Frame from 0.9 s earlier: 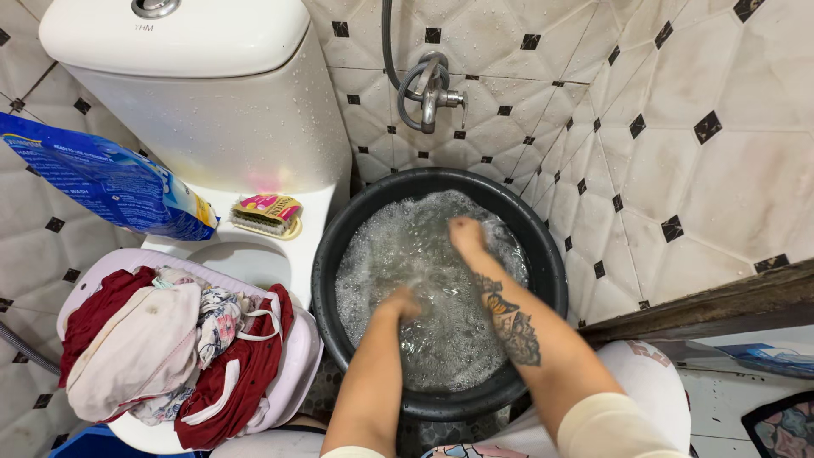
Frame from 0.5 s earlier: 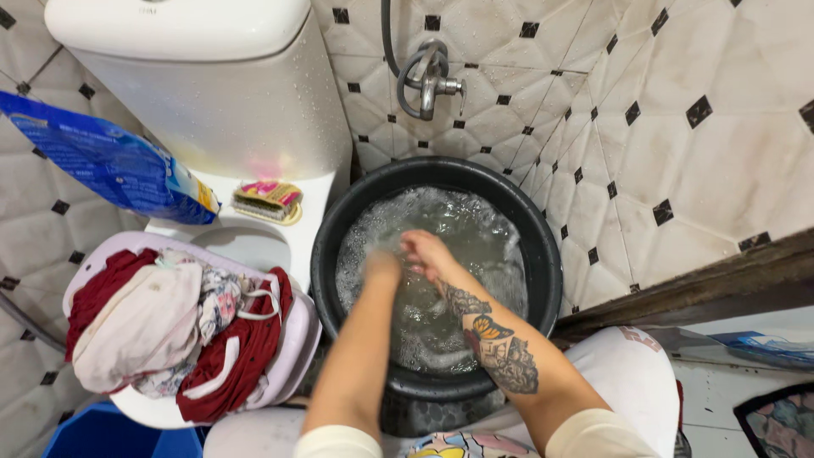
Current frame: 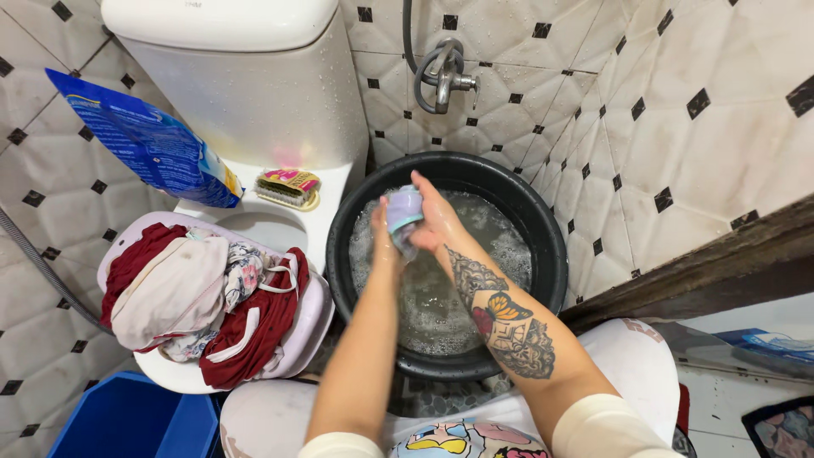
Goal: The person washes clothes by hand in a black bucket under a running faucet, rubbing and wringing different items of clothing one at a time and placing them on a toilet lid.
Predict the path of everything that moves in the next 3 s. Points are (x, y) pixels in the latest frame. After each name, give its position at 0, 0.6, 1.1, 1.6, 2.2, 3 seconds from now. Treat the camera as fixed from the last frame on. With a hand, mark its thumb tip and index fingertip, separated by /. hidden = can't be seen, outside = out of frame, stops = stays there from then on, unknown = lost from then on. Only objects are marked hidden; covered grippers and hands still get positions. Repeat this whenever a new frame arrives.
small lavender garment with mint trim: (403, 214) (456, 206) (437, 226) (137, 233) (139, 263) (139, 263)
left hand: (374, 199)/(393, 192) (468, 206)/(469, 194) (428, 197)/(429, 206) (101, 236)/(76, 225) (350, 260)/(349, 244) (369, 294)/(372, 285)
right hand: (415, 177)/(405, 192) (427, 237)/(422, 230) (419, 253)/(428, 232) (188, 197)/(189, 181) (452, 215)/(456, 210) (421, 231)/(421, 229)

